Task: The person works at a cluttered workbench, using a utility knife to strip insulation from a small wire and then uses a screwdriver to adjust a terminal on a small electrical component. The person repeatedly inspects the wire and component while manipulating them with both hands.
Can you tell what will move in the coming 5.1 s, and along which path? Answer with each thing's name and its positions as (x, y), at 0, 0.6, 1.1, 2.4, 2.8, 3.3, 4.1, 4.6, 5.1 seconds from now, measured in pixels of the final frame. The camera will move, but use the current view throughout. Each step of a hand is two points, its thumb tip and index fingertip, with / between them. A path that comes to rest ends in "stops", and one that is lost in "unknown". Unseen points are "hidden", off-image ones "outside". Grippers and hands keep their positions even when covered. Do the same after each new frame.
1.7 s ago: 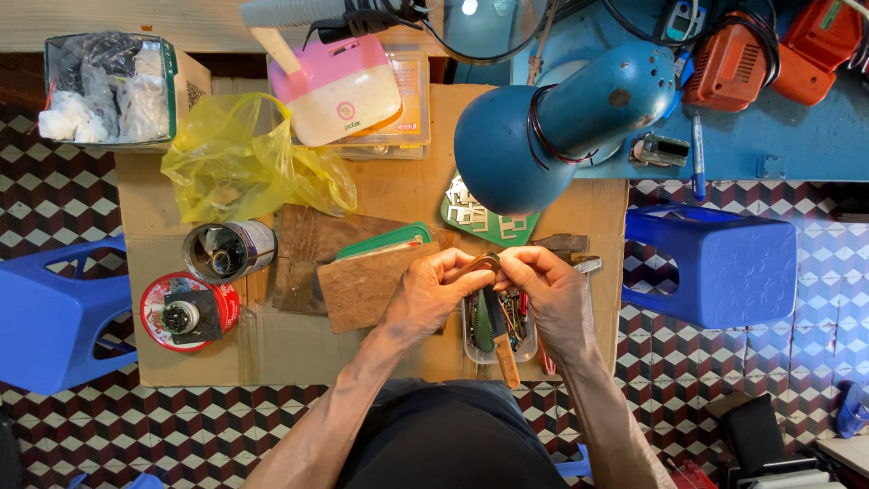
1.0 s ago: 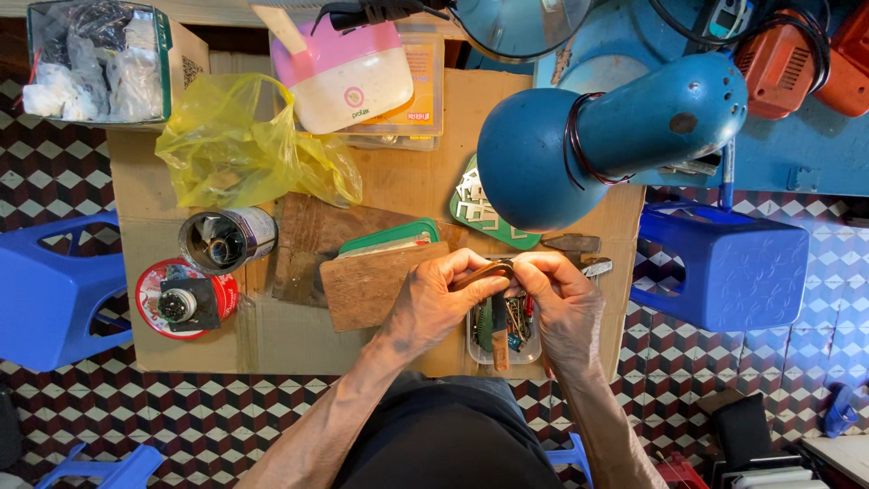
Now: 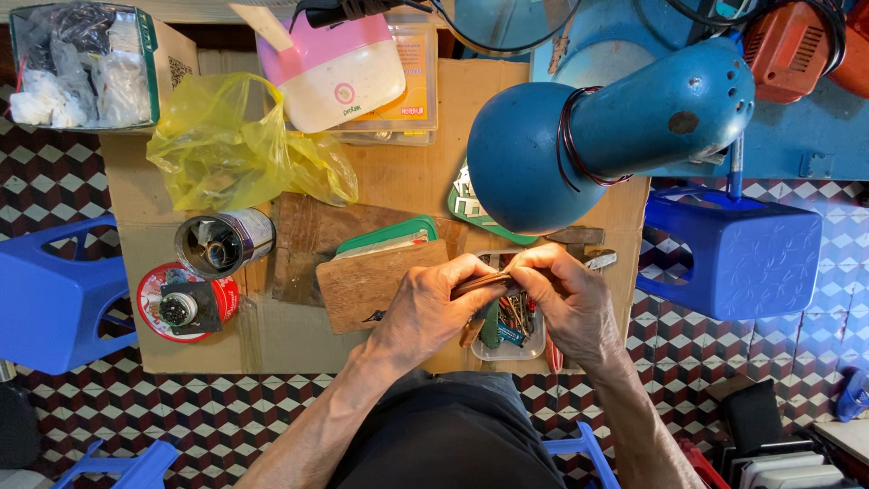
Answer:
orange-handled knife: (479, 312) (488, 316) (499, 331) (492, 357) (485, 352) (494, 345) (485, 349) (495, 348) (495, 349)
small flat brown piece with a hole: (481, 281) (484, 281) (484, 270) (456, 276) (452, 274) (458, 269) stops
left hand: (502, 290)/(499, 280) (502, 293)/(498, 285) (496, 281)/(499, 271) (470, 276)/(474, 285) (465, 274)/(468, 285) (465, 271)/(466, 272) stops
right hand: (521, 274)/(517, 270) (526, 274)/(519, 268) (532, 273)/(524, 258) (488, 257)/(476, 264) (481, 255)/(471, 264) (492, 254)/(481, 256) (486, 257)/(478, 261) (490, 270)/(482, 252) (489, 268)/(481, 252)

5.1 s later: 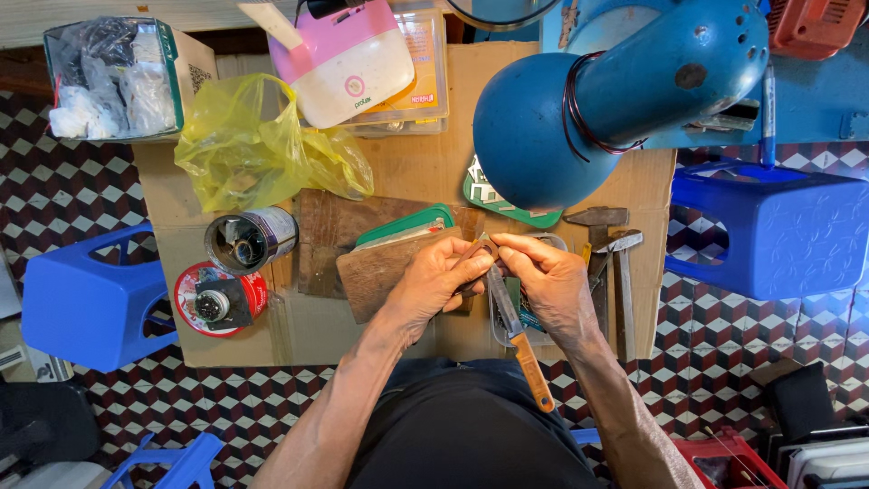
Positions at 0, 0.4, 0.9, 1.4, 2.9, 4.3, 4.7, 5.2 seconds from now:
orange-handled knife: (516, 333) (520, 335) (515, 344) (475, 353) (513, 256) (525, 261) (519, 287) (528, 298)
small flat brown piece with a hole: (475, 255) (475, 255) (477, 258) (467, 258) (506, 248) (521, 250) (475, 243) (475, 248)
left hand: (486, 257)/(484, 259) (486, 253)/(489, 258) (473, 254)/(487, 255) (452, 262)/(469, 257) (518, 255)/(515, 244) (523, 256)/(526, 237) (494, 245)/(491, 238) (483, 253)/(489, 246)
right hand: (506, 250)/(497, 235) (516, 244)/(503, 231) (512, 231)/(499, 235) (498, 238)/(481, 238) (546, 243)/(537, 230) (545, 249)/(539, 233) (534, 259)/(532, 235) (524, 263)/(515, 248)

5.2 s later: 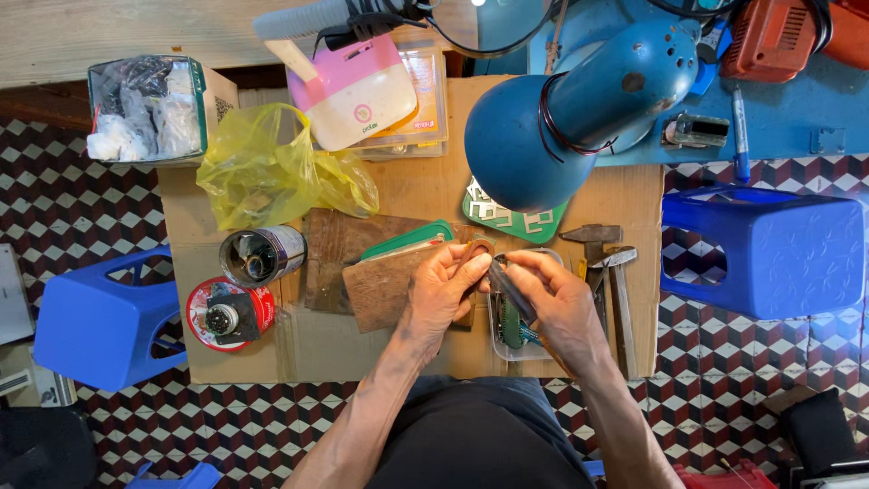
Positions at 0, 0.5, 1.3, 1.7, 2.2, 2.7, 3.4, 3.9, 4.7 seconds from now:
orange-handled knife: (524, 307) (525, 339) (513, 357) (509, 361) (522, 360) (523, 355) (517, 355) (516, 355) (510, 356)
small flat brown piece with a hole: (472, 258) (483, 274) (485, 282) (488, 284) (483, 284) (481, 285) (478, 290) (477, 289) (475, 283)
left hand: (480, 262)/(486, 257) (497, 276)/(500, 274) (500, 292)/(504, 288) (499, 296)/(500, 294) (487, 286)/(490, 277) (489, 290)/(485, 248) (479, 283)/(475, 264) (478, 280)/(473, 263) (474, 274)/(473, 258)
right hand: (519, 273)/(512, 261) (506, 252)/(498, 256) (511, 265)/(512, 269) (509, 269)/(506, 274) (519, 264)/(503, 270) (505, 268)/(500, 279) (500, 266)/(497, 276) (501, 263)/(498, 273) (497, 259)/(492, 270)

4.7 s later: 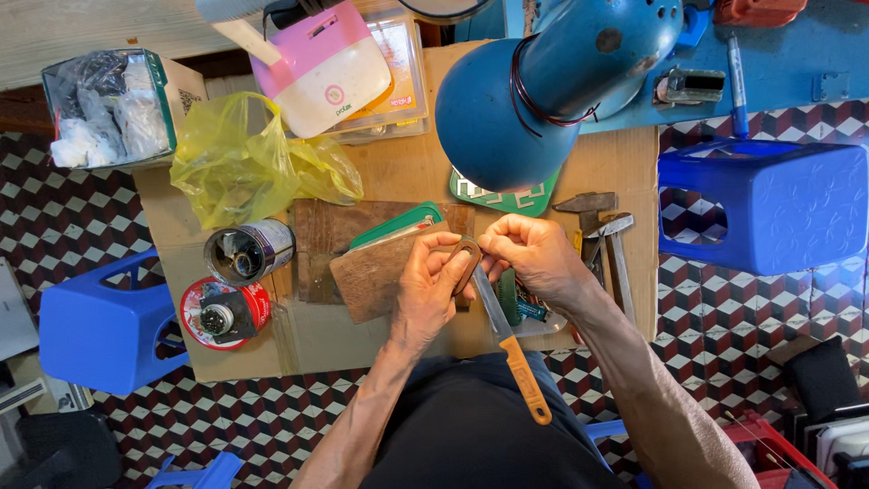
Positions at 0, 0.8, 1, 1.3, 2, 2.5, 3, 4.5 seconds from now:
orange-handled knife: (505, 337) (495, 343) (486, 345) (467, 356) (442, 365) (471, 348) (488, 327) (487, 322)

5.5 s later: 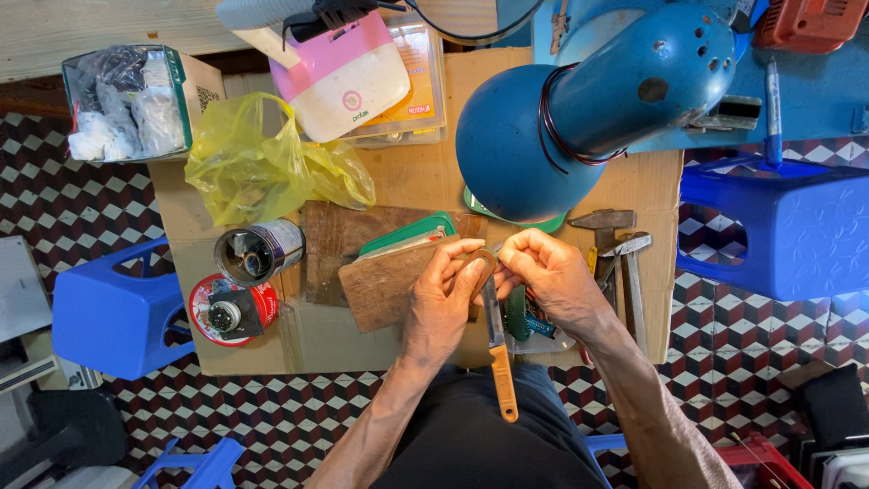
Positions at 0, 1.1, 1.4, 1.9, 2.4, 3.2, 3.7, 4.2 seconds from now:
orange-handled knife: (497, 344) (490, 336) (491, 331) (512, 346) (523, 342) (508, 352) (512, 356) (515, 358)
small flat brown piece with a hole: (477, 270) (474, 269) (477, 269) (477, 271) (477, 273) (490, 280) stops
left hand: (477, 266)/(481, 246) (476, 269)/(475, 252) (480, 270)/(474, 256) (467, 262)/(479, 247) (464, 261)/(479, 246) (478, 271)/(491, 254) (480, 275)/(493, 261) (479, 273)/(482, 261)

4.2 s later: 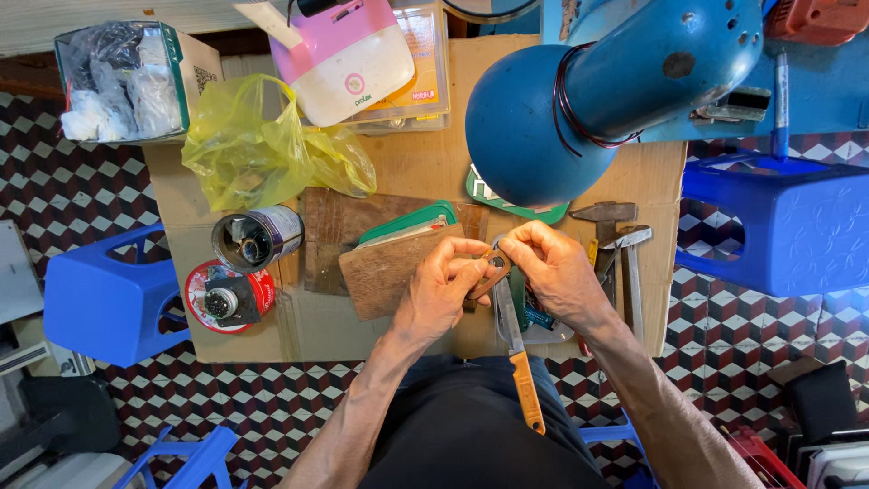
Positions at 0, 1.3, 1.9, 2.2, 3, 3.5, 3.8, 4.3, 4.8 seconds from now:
orange-handled knife: (516, 349) (526, 328) (530, 328) (531, 330) (525, 328) (516, 312) (511, 304) (506, 278) (507, 274)
left hand: (482, 263)/(484, 252) (465, 258)/(467, 243) (461, 262)/(466, 249) (463, 262)/(467, 248) (465, 268)/(468, 250) (476, 279)/(477, 261) (478, 281)/(480, 267) (489, 291)/(490, 273) (491, 290)/(493, 271)
right hand: (507, 243)/(508, 250) (510, 245)/(498, 243) (506, 244)/(497, 247) (507, 245)/(499, 247) (511, 252)/(502, 251) (521, 261)/(512, 253) (522, 265)/(512, 257) (526, 272)/(514, 260) (528, 264)/(510, 255)

